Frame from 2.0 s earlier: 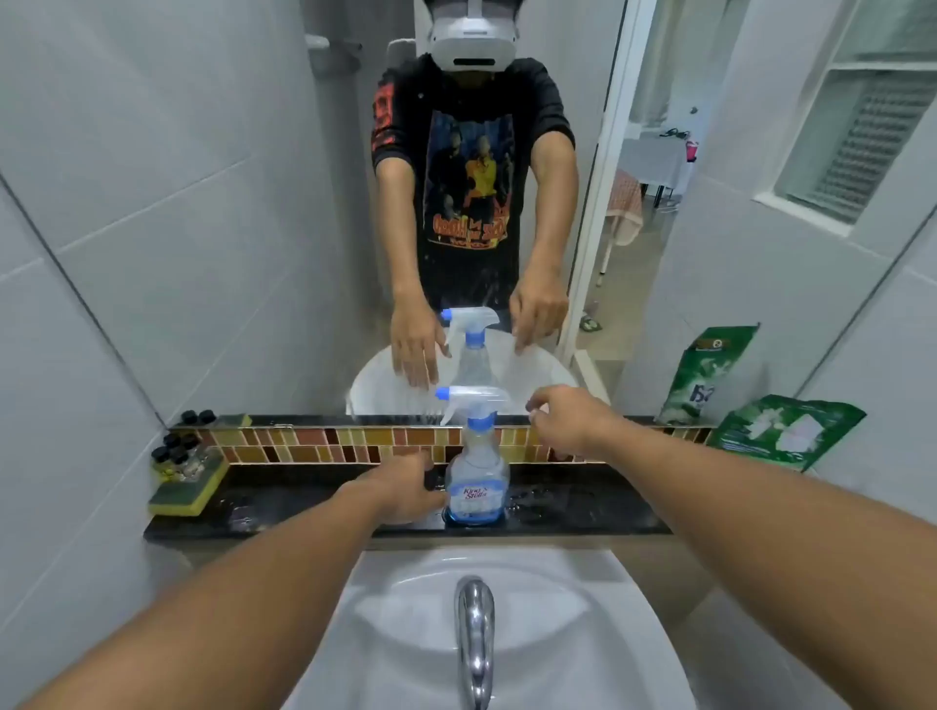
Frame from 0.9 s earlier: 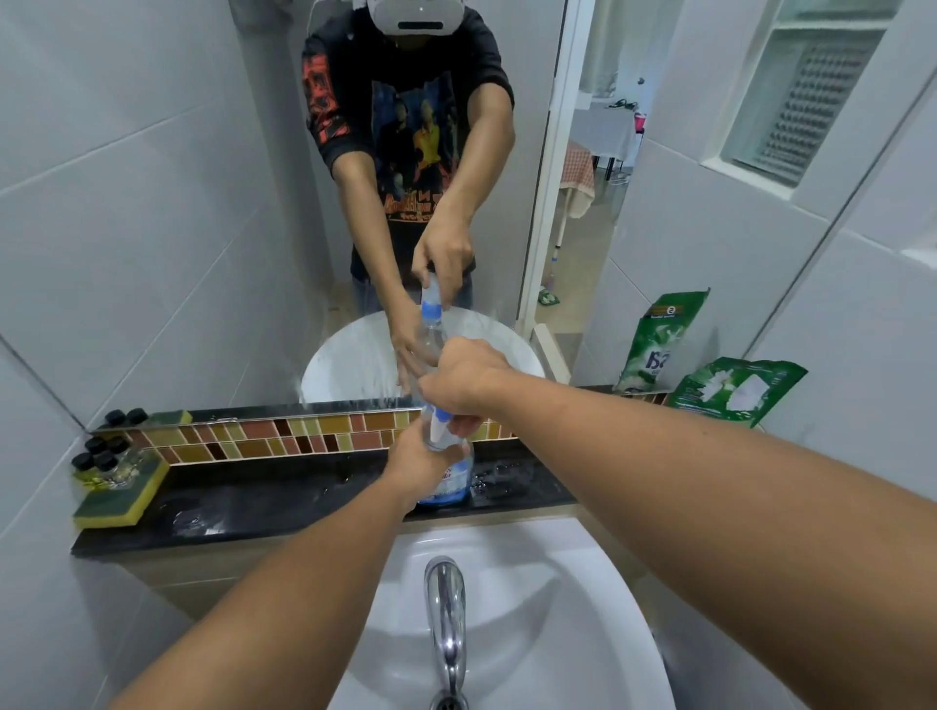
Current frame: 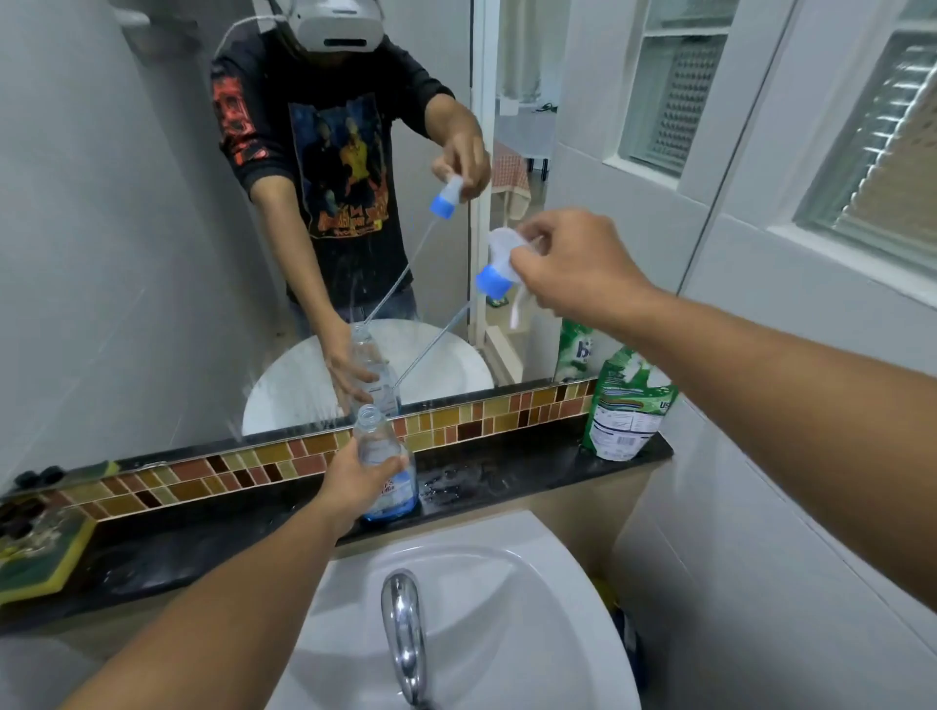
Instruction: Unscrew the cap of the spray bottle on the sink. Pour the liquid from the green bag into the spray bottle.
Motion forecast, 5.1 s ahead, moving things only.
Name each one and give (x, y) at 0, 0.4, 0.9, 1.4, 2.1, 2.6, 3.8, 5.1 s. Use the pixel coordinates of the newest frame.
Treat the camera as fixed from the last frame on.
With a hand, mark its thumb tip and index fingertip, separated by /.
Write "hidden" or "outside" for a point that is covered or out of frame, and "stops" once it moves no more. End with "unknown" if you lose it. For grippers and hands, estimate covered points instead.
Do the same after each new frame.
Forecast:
white and blue spray trigger cap: (504, 263) (585, 364) (520, 457) (491, 469) (487, 478) stops
green refill pouch: (632, 398) (632, 398) (632, 398) (632, 398) (632, 398) (632, 398) (690, 382) (484, 398)
left hand: (407, 459)/(391, 439) (408, 456)/(391, 439) (407, 456)/(392, 440) (407, 454)/(391, 438) (403, 503)/(349, 472) (406, 545)/(386, 532) (613, 409)/(597, 394) (463, 417)/(471, 427)
right hand: (519, 246)/(517, 247) (609, 362)/(600, 367) (527, 452)/(528, 461) (501, 485)/(500, 476) (494, 512)/(491, 472) (524, 521)/(532, 487) (642, 427)/(643, 417) (521, 398)/(516, 393)

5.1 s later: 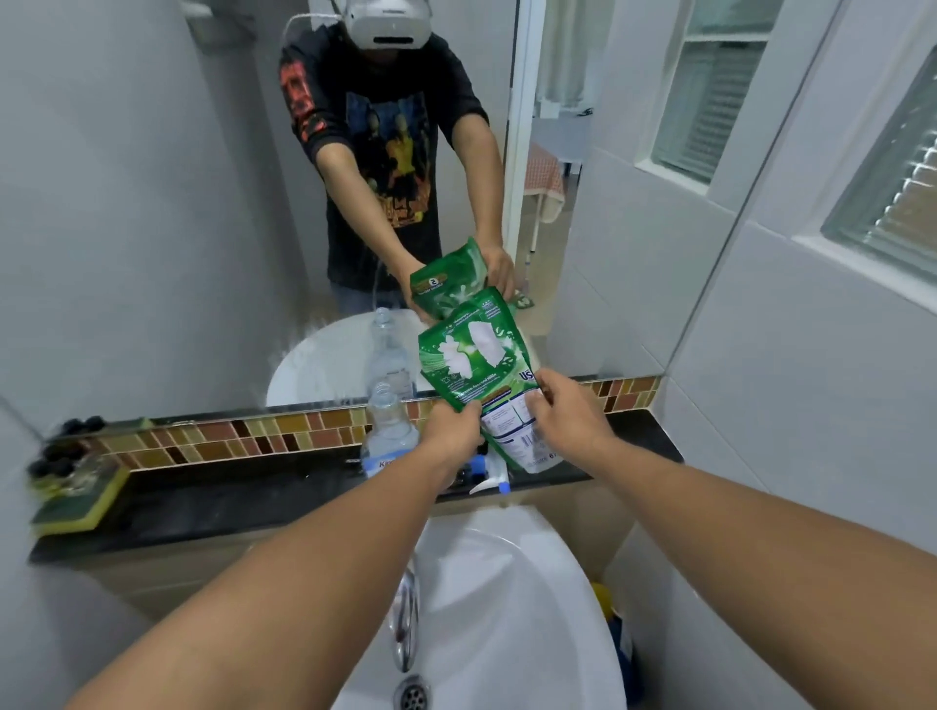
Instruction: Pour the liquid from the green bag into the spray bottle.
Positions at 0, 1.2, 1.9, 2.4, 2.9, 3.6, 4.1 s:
green refill pouch: (489, 378) (441, 362) (441, 350) (438, 348) (440, 338) (441, 361) (442, 356)
left hand: (472, 403)/(480, 414) (458, 390)/(474, 397) (461, 380)/(472, 380) (461, 381)/(469, 379) (460, 376)/(469, 375) (453, 393)/(461, 394) (448, 387)/(453, 395)
right hand: (529, 388)/(525, 384) (504, 344)/(486, 347) (507, 322)/(475, 313) (495, 319)/(466, 308) (503, 318)/(476, 313) (500, 353)/(486, 351) (501, 357)/(490, 358)

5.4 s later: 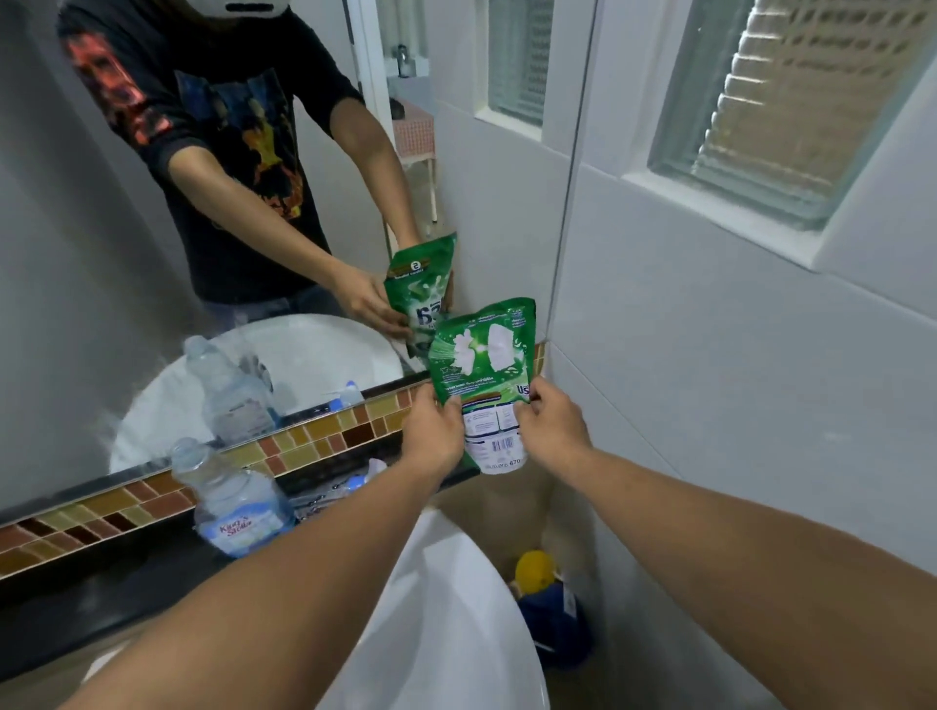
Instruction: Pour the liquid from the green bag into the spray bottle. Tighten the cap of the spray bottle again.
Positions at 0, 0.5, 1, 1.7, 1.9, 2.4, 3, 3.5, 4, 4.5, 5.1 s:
white and blue spray trigger cap: (373, 470) (373, 470) (373, 470) (373, 470) (373, 470) (373, 470) (374, 481) (378, 485) (413, 477) (477, 433) (420, 387)
green refill pouch: (488, 384) (536, 349) (539, 352) (501, 368) stops
left hand: (452, 393)/(452, 388) (488, 366)/(486, 364) (491, 396)/(477, 393) (379, 520)/(368, 514) (322, 550)/(312, 545) (196, 581)/(185, 575) (230, 497)/(198, 470) (255, 471)/(242, 461) (259, 480)/(247, 467) stops
right hand: (518, 401)/(514, 403) (550, 379)/(539, 371) (550, 391)/(556, 384) (486, 482)/(495, 473) (439, 495)/(447, 483) (337, 515)/(350, 491) (358, 482)/(355, 467) (358, 489)/(363, 470) (393, 481)/(396, 464) (456, 440)/(457, 420) (393, 399)/(392, 368)

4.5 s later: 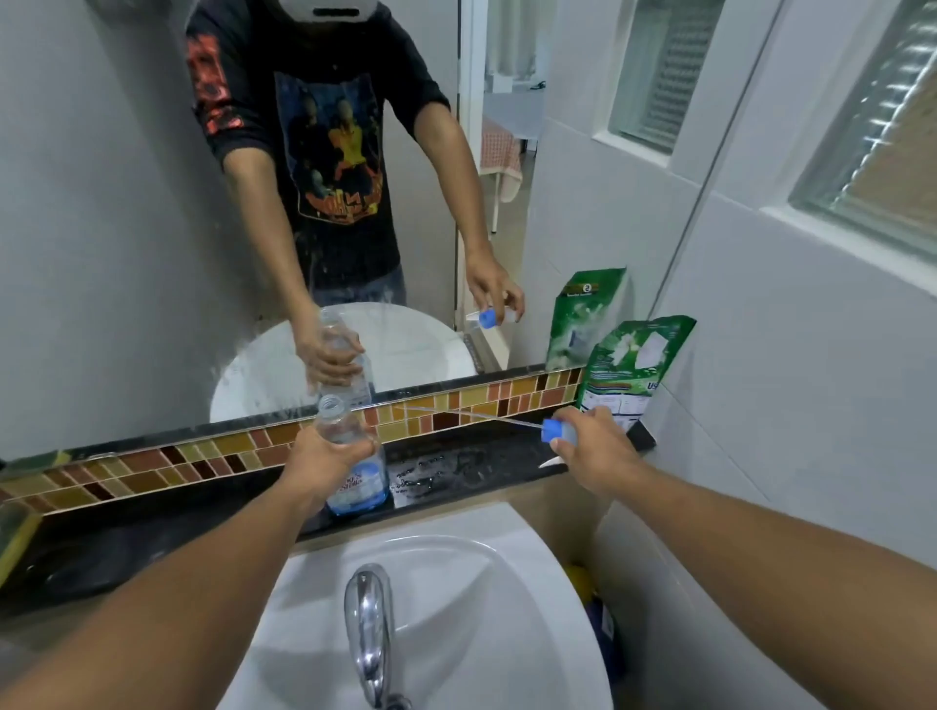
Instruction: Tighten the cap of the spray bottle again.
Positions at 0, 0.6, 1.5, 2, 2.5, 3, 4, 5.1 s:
white and blue spray trigger cap: (565, 433) (529, 381) (535, 355) (383, 307) (328, 379) (335, 409) (323, 378) (326, 388)
right hand: (553, 436)/(554, 418) (516, 387)/(514, 358) (516, 372)/(510, 342) (384, 335)/(350, 314) (333, 400)/(301, 390) (320, 414)/(332, 399) (307, 391)/(336, 386) (307, 410)/(346, 394)

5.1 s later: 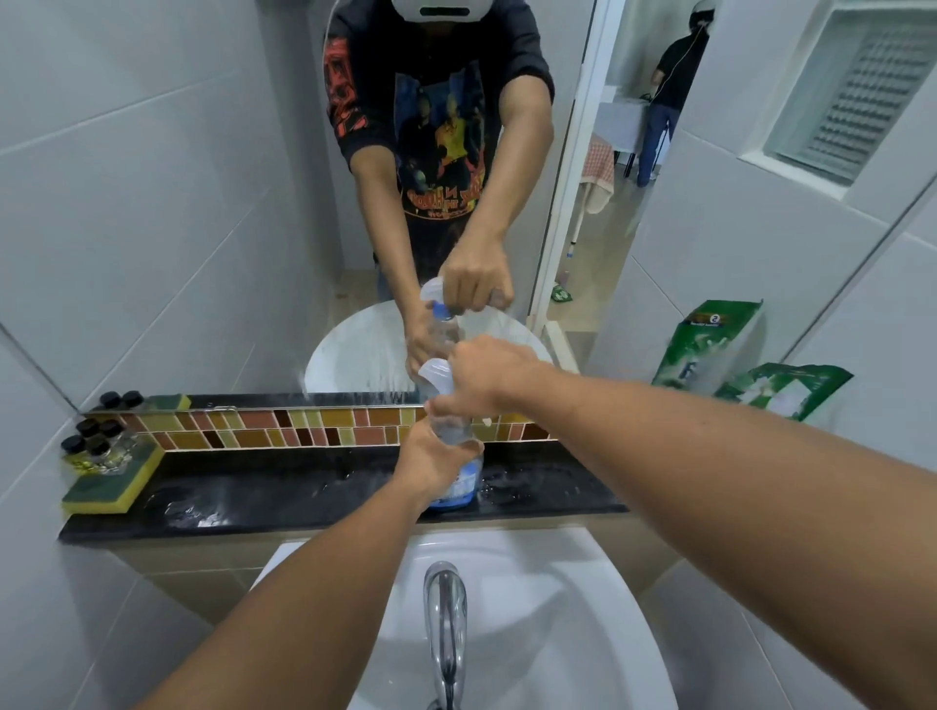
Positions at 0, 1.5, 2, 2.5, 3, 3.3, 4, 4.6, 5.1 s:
right hand: (426, 401)/(465, 391) (431, 409)/(431, 340) (485, 396)/(403, 382) (461, 402)/(436, 369) (459, 403)/(437, 378) (454, 407)/(447, 378) (439, 409)/(463, 386) (430, 407)/(462, 391) (429, 403)/(462, 392)

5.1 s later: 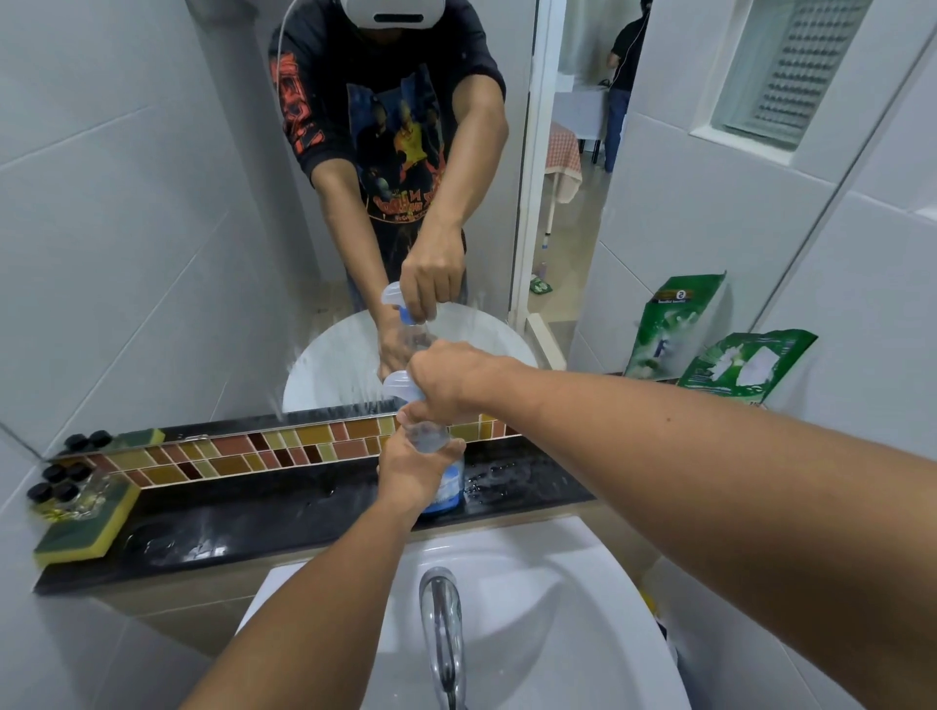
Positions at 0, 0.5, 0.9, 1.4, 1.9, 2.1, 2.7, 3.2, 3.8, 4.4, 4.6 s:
clear plastic spray bottle: (438, 468) (436, 469) (435, 469) (436, 467) (436, 468) (437, 467) (431, 466) (430, 465) (422, 458) (268, 497) (205, 517)
white and blue spray trigger cap: (408, 388) (419, 389) (420, 388) (417, 389) (416, 388) (416, 389) (422, 388) (420, 390) (418, 374) (250, 405) (184, 423)
left hand: (464, 441)/(443, 429) (465, 441)/(442, 429) (465, 443)/(446, 432) (466, 445)/(448, 433) (466, 443)/(448, 431) (467, 441)/(451, 428) (460, 485)/(428, 420) (425, 506)/(420, 465) (416, 497)/(414, 455) (265, 540)/(261, 487) (201, 563)/(194, 511)
right hand: (400, 410)/(432, 395) (432, 403)/(407, 365) (435, 393)/(412, 379) (426, 392)/(404, 369) (420, 399)/(403, 371) (417, 399)/(404, 370) (499, 474)/(494, 438) (443, 500)/(446, 461) (426, 490)/(433, 457) (274, 531)/(287, 489) (206, 550)/(228, 509)

